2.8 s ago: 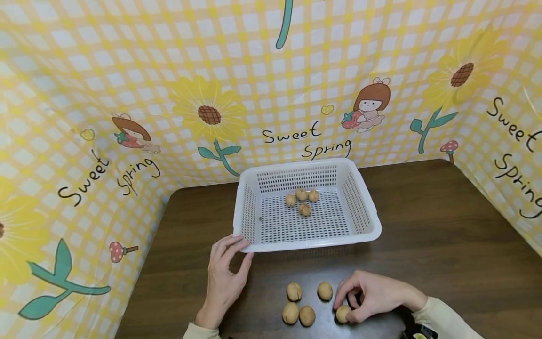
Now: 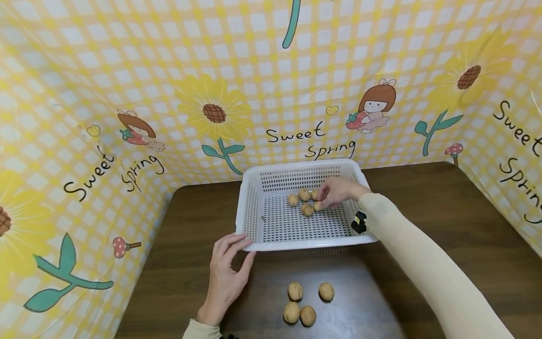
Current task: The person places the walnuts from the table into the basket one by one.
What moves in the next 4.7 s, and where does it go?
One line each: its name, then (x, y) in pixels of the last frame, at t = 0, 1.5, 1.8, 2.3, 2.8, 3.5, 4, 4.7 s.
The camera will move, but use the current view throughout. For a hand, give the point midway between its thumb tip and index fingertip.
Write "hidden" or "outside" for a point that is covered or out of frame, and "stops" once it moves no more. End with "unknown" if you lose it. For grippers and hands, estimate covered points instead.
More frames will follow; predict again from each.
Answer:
light brown walnut: (326, 292) (326, 292) (326, 292) (327, 292) (328, 294) (325, 292) (326, 281) (322, 261)
right hand: (310, 204) (303, 235) (309, 263) (314, 291) (317, 293) (314, 292) (314, 279) (311, 263)

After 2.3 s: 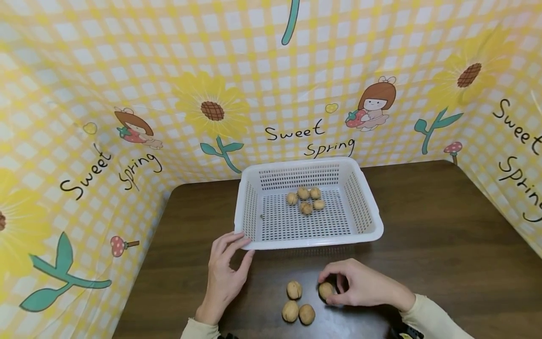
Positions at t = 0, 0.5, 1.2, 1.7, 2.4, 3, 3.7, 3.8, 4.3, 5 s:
light brown walnut: (326, 291) (327, 293) (324, 291) (325, 280) (321, 260) (310, 232) (300, 194) (299, 194) (296, 202) (294, 209)
right hand: (313, 290) (316, 292) (313, 291) (313, 278) (310, 262) (299, 234) (289, 196) (287, 194) (285, 202) (285, 209)

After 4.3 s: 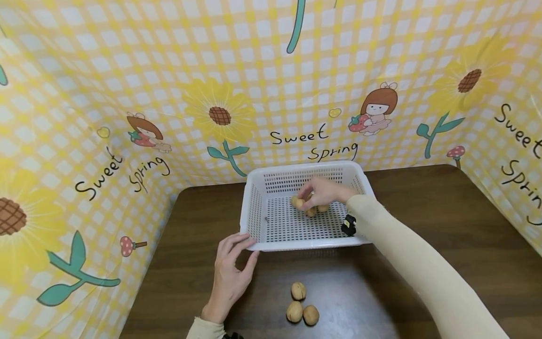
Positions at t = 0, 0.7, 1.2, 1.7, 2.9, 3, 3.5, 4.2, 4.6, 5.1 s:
light brown walnut: (298, 291) (298, 291) (298, 291) (298, 291) (299, 290) (299, 291) (299, 291) (307, 273) (311, 238) (313, 187)
right hand: (289, 204) (289, 211) (293, 194) (301, 240) (289, 288) (289, 288) (290, 288) (298, 271) (302, 236) (305, 185)

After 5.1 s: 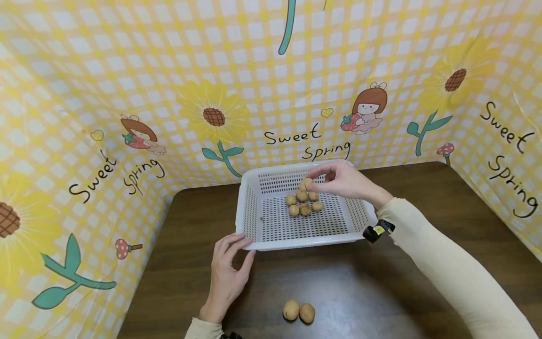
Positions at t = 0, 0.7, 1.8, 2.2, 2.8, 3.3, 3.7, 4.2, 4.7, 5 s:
light brown walnut: (307, 186) (309, 193) (310, 202) stops
brown walnut: (307, 313) (307, 313) (307, 313) (307, 313) (307, 313) (307, 313) (308, 315) (307, 315) (308, 298) (306, 282)
right hand: (299, 184) (299, 190) (295, 187) (290, 200) (277, 251) (288, 293) (298, 313) (297, 313) (298, 297) (297, 282)

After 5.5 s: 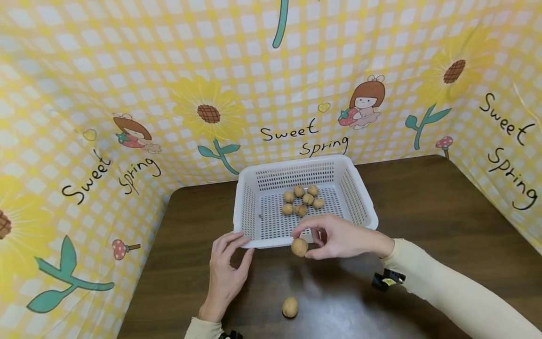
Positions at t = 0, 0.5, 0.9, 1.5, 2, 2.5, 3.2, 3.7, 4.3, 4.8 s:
brown walnut: (299, 247) (295, 208) (296, 180) (299, 185) (297, 200) stops
right hand: (290, 246) (285, 210) (287, 180) (289, 184) (287, 189) (290, 179) (291, 264) (282, 303) stops

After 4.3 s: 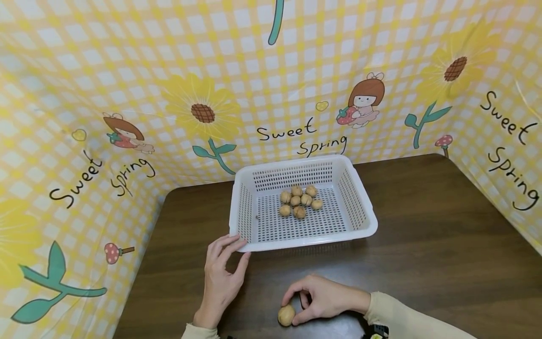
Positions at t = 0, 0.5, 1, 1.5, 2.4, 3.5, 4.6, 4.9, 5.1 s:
light brown walnut: (286, 315) (284, 314) (283, 296) (284, 252) (299, 163) (304, 184) (301, 190) stops
right hand: (279, 312) (276, 309) (275, 294) (277, 251) (290, 161) (295, 182) (286, 173) (298, 181) (306, 201)

